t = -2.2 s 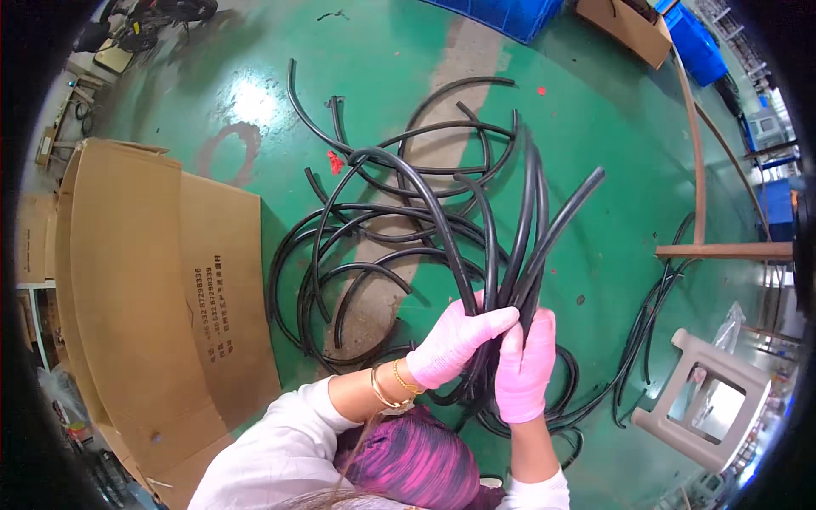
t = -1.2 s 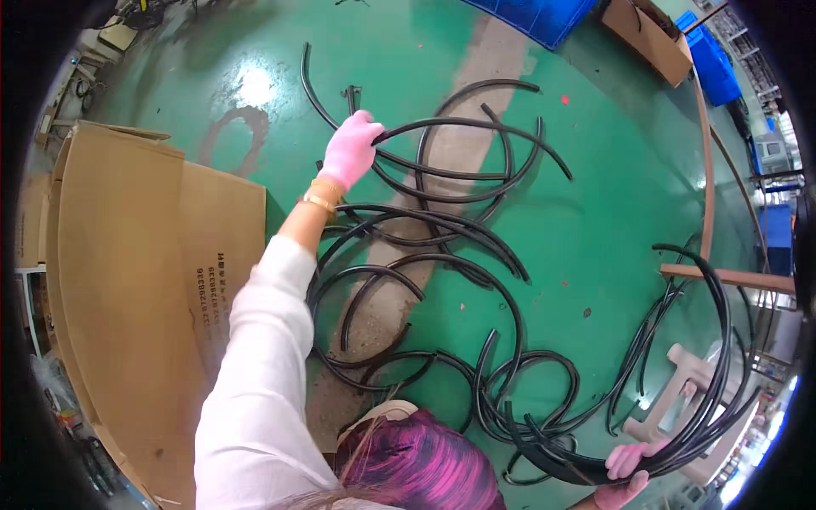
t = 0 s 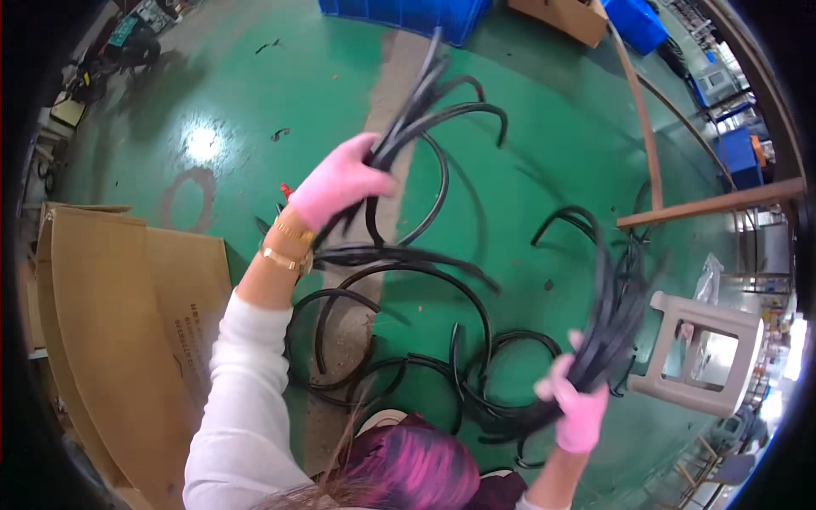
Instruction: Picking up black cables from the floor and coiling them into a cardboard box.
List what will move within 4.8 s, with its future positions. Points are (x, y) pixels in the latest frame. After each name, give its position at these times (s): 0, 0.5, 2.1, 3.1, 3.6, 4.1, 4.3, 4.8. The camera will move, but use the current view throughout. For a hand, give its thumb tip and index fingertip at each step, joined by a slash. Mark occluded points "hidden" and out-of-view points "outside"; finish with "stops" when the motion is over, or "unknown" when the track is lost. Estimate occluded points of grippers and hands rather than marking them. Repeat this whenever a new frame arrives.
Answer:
bundle of black cables: (593, 357) (474, 317) (121, 430) hidden hidden hidden hidden hidden
small bunch of black cables: (383, 153) (496, 236) hidden hidden hidden hidden hidden hidden
bundle of curved black cables: (616, 303) (616, 303) (616, 303) (616, 303) (567, 325) (550, 331) (543, 331) (576, 351)
left hand: (398, 185)/(394, 162) (540, 314)/(525, 248) (151, 422)/(135, 372) (623, 292)/(620, 281) (570, 358)/(561, 351) (582, 311)/(571, 310) (556, 343)/(539, 326) (627, 366)/(624, 353)
right hand: (556, 378)/(575, 335) (442, 361)/(519, 290) (514, 377)/(519, 363) (585, 406)/(583, 388) (552, 372)/(555, 361) (581, 347)/(583, 347) (554, 395)/(553, 390) (575, 409)/(574, 399)

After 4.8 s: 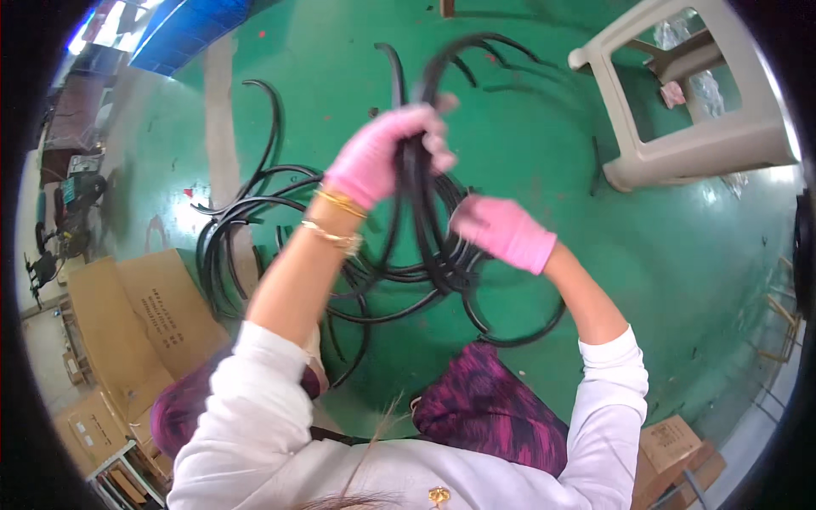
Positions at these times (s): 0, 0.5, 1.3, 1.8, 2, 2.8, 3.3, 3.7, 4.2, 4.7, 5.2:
bundle of curved black cables: (418, 153) (58, 256) (134, 206) (88, 280) (99, 282) (116, 240) (89, 293) (124, 207) hidden hidden hidden
right hand: (460, 229)/(463, 217) (431, 293)/(432, 290) (133, 223)/(150, 222) (286, 193)/(275, 181) (282, 205)/(279, 196) (119, 199)/(125, 193) (269, 135)/(279, 129) (138, 144)/(146, 125) unknown

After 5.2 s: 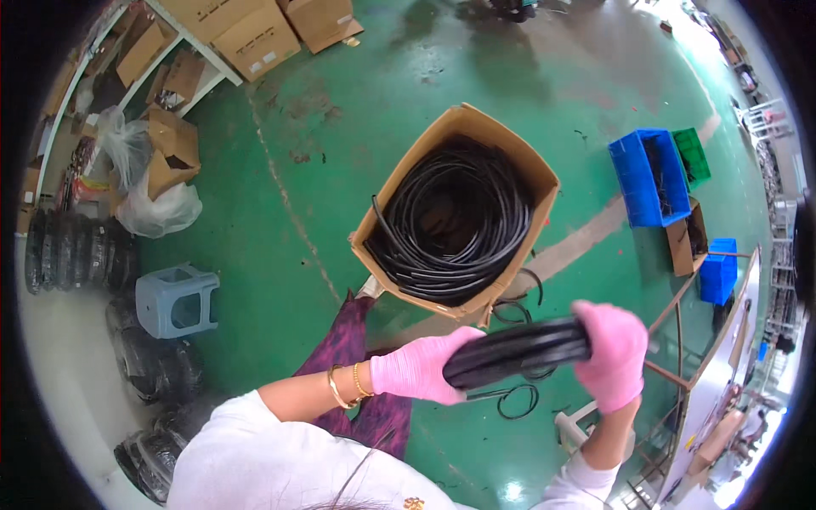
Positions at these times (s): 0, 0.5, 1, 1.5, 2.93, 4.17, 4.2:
bundle of curved black cables: (520, 351) (426, 199) (430, 195) (421, 185) hidden hidden hidden
curved black cable: hidden hidden hidden hidden (554, 359) (579, 384) (580, 385)
left hand: (464, 394)/(486, 339) (410, 249)/(398, 234) (415, 235)/(406, 213) (404, 242)/(409, 210) (484, 432)/(479, 425) (536, 289)/(539, 285) (535, 293)/(538, 288)
right hand: (581, 334)/(581, 312) (465, 181)/(458, 175) (466, 174)/(458, 170) (441, 163)/(443, 145) (485, 415)/(483, 413) (577, 393)/(581, 388) (577, 397)/(581, 392)

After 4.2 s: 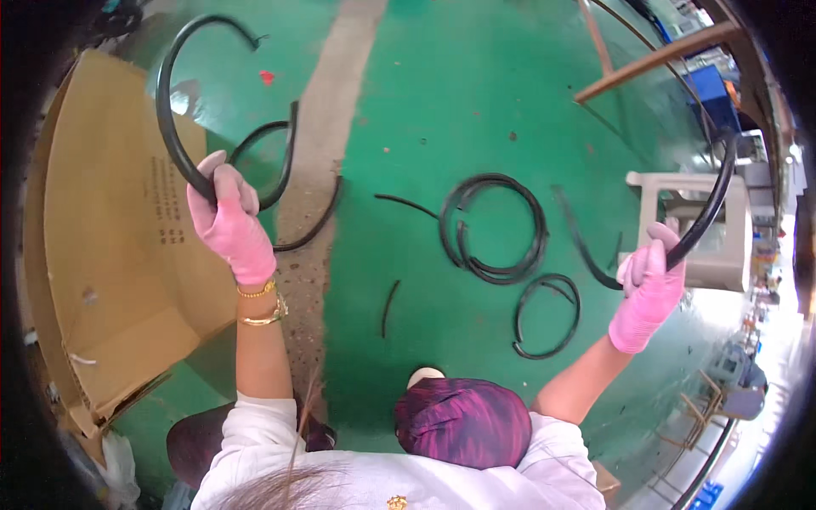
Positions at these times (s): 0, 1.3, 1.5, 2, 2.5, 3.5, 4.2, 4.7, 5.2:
coiled bunch of black cables: (204, 172) (540, 245) (545, 297) (332, 377) (280, 348) hidden hidden hidden (104, 261)
small black cable loop: (547, 316) (547, 316) (547, 316) (565, 296) hidden hidden hidden hidden hidden
left hand: (226, 167)/(222, 152) (485, 245)/(486, 229) (409, 213)/(422, 220) (250, 313)/(263, 267) (302, 343)/(307, 317) unknown
right hand: (648, 243)/(643, 221) (471, 268)/(486, 232) (549, 279)/(551, 267) (582, 308)/(584, 307) (370, 297)/(386, 307) unknown

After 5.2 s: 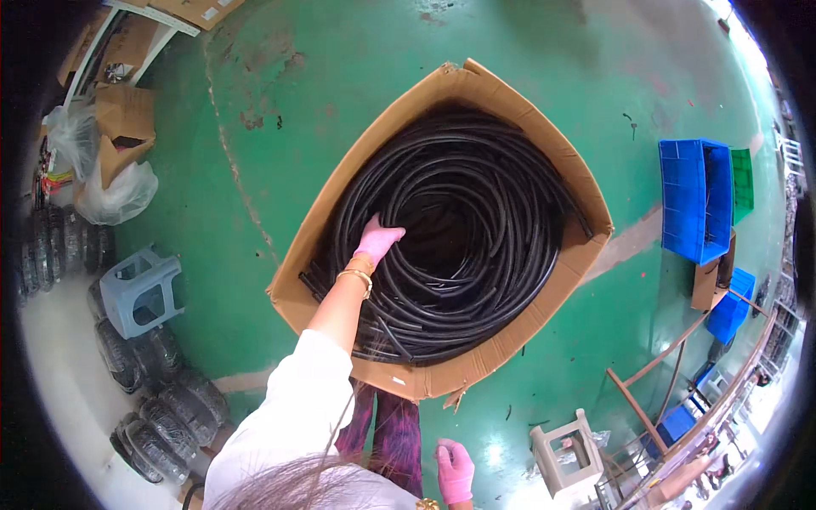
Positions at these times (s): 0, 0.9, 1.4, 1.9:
large cardboard box: (442, 232) (437, 241) (426, 234) (362, 155)
left hand: (404, 231)/(394, 216) (379, 361)/(378, 357) (354, 341)/(354, 340) (214, 202)/(216, 185)
right hand: (440, 449)/(441, 443) (515, 308)/(522, 300) (505, 319)/(504, 310) (381, 253)/(373, 248)

